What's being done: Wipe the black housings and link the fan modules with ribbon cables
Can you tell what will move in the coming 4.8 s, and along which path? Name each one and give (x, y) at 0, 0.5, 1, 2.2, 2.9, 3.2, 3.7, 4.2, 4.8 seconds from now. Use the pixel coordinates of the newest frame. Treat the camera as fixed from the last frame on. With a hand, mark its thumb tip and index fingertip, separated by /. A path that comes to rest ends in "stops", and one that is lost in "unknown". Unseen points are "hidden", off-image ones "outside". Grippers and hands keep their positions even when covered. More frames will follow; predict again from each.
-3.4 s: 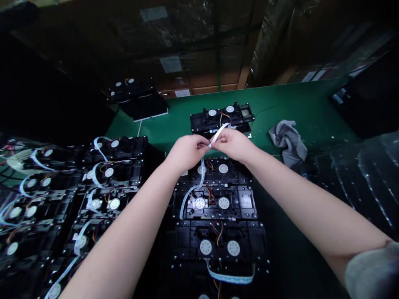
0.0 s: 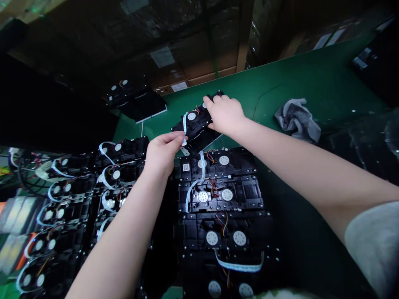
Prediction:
black fan module: (199, 120) (209, 121) (214, 126) stops
pale blue ribbon cable: (185, 125) (197, 129) (200, 130) (202, 135) (180, 119) (186, 127) (196, 132) (200, 132) (200, 133)
left hand: (184, 136)/(185, 136) (204, 144)/(202, 141) (206, 149)/(202, 147) (202, 152)/(202, 155) (179, 132)/(179, 135) (193, 143)/(190, 146) (201, 150)/(200, 154) stops
right hand: (208, 125)/(204, 98) (223, 124)/(221, 103) (215, 158)/(210, 160) (217, 158)/(212, 156) (207, 147)/(204, 147) (207, 148)/(203, 147) (216, 150)/(208, 155) (218, 149)/(211, 154) (207, 148)/(205, 150)

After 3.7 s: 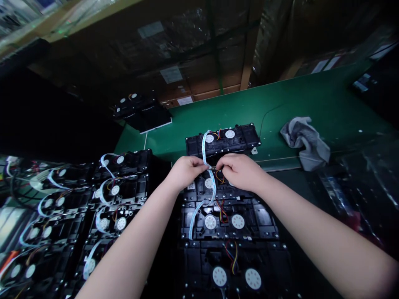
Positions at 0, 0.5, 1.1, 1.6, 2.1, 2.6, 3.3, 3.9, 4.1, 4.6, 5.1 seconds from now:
pale blue ribbon cable: (204, 148) (206, 148) (208, 149) (210, 148) (213, 148) stops
pale blue ribbon cable: (214, 185) (214, 185) (214, 185) (214, 185) (199, 177) stops
left hand: (209, 167)/(208, 171) (211, 167)/(210, 170) (211, 167)/(210, 169) (207, 181)/(211, 171) (198, 183)/(200, 175) (197, 182)/(200, 176) (197, 182)/(199, 178) (197, 182)/(199, 179) (197, 182)/(199, 178) (198, 183)/(199, 178) (199, 181)/(199, 175)
right hand: (225, 168)/(216, 172) (227, 167)/(219, 172) (215, 165)/(213, 166) (214, 166)/(212, 168) (213, 166)/(216, 169) (214, 167)/(216, 169) (213, 169)/(216, 171) (212, 169)/(216, 172) (212, 169)/(216, 173) (214, 175)/(221, 181) (212, 175)/(216, 178)

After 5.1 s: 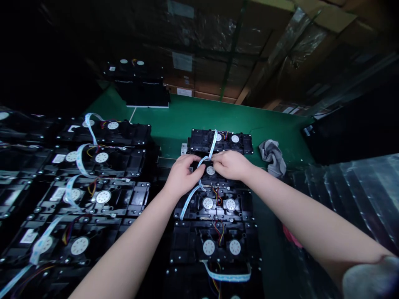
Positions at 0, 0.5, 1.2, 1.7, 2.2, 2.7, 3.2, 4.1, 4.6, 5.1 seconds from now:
black fan module with QR label: (220, 176) (220, 173) (224, 154) (222, 156) (215, 153) (214, 155) (215, 158) (225, 160) stops
pale blue ribbon cable: (213, 145) (216, 131) stops
pale blue ribbon cable: (201, 162) (203, 164) (210, 143) (212, 147) (212, 156) (209, 159) (210, 162) stops
left hand: (204, 166)/(202, 161) (205, 176)/(203, 175) (210, 153)/(207, 150) (210, 157)/(206, 158) (215, 179)/(211, 177) (213, 180)/(210, 182) (211, 182)/(208, 186) (210, 184)/(207, 189) (207, 185)/(209, 189) (206, 184)/(208, 186)
right hand: (214, 163)/(213, 168) (241, 179)/(237, 172) (249, 158)/(240, 157) (244, 158)/(241, 151) (245, 150)/(239, 151) (247, 153)/(241, 152) (248, 156)/(242, 155) (246, 178)/(238, 172) (216, 184)/(215, 190) (213, 183)/(213, 182)

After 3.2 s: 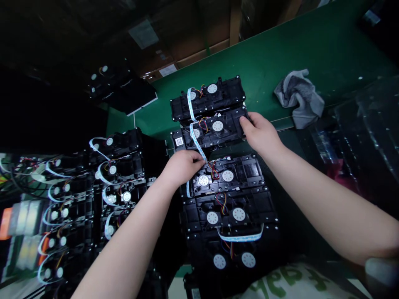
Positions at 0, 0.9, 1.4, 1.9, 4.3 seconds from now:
right hand: (241, 118)/(237, 118) (230, 151)/(223, 145) (210, 163)/(214, 168) (208, 163)/(211, 160) (209, 162)/(213, 156)

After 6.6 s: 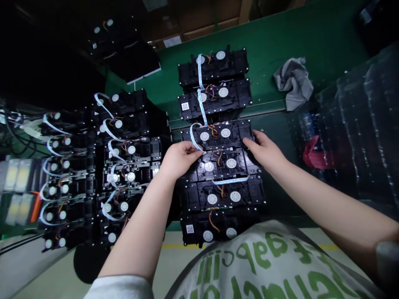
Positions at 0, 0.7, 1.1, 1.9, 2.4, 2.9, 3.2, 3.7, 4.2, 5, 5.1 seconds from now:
left hand: (203, 153)/(203, 152) (205, 151)/(204, 151) (204, 151)/(203, 152) (205, 152)/(203, 152) (205, 152)/(204, 152) (205, 151)/(202, 151) (204, 152)/(202, 152) (200, 153)/(200, 155) (199, 151)/(195, 155) (202, 154)/(201, 156) (202, 154)/(200, 157)
right hand: (244, 140)/(246, 131) (242, 128)/(243, 129) (243, 134)/(246, 130) (243, 135)/(245, 133) (243, 135)/(245, 133) (243, 136)/(244, 133) (243, 136)/(244, 133) (228, 159)/(225, 150) (209, 171)/(208, 154) (205, 175)/(206, 155) (205, 176)/(206, 155)

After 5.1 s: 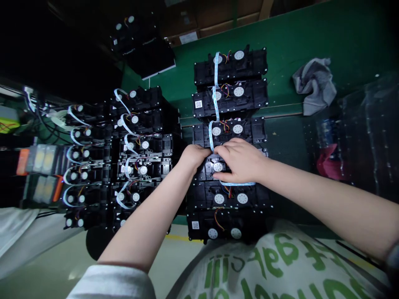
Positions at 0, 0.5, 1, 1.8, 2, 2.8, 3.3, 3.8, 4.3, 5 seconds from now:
pale blue ribbon cable: (238, 184) (238, 184) (239, 184) (241, 179) (241, 182) (244, 186) (203, 178) (203, 178) (204, 180) (210, 180)
left hand: (212, 153)/(210, 157) (200, 160)/(201, 155) (209, 188)/(214, 182) (202, 181)/(204, 175) (201, 180)/(203, 174) (241, 200)/(240, 200) (204, 178)/(185, 158) (198, 180)/(200, 173) (202, 182)/(203, 174) (201, 173)/(207, 169)
right hand: (214, 176)/(216, 155) (245, 171)/(242, 171) (257, 187)/(257, 187) (258, 182)/(250, 175) (285, 167)/(278, 161) (280, 190)/(274, 182) (266, 191)/(261, 181) (268, 185)/(264, 179) (267, 186)/(264, 179) (265, 185)/(265, 176)

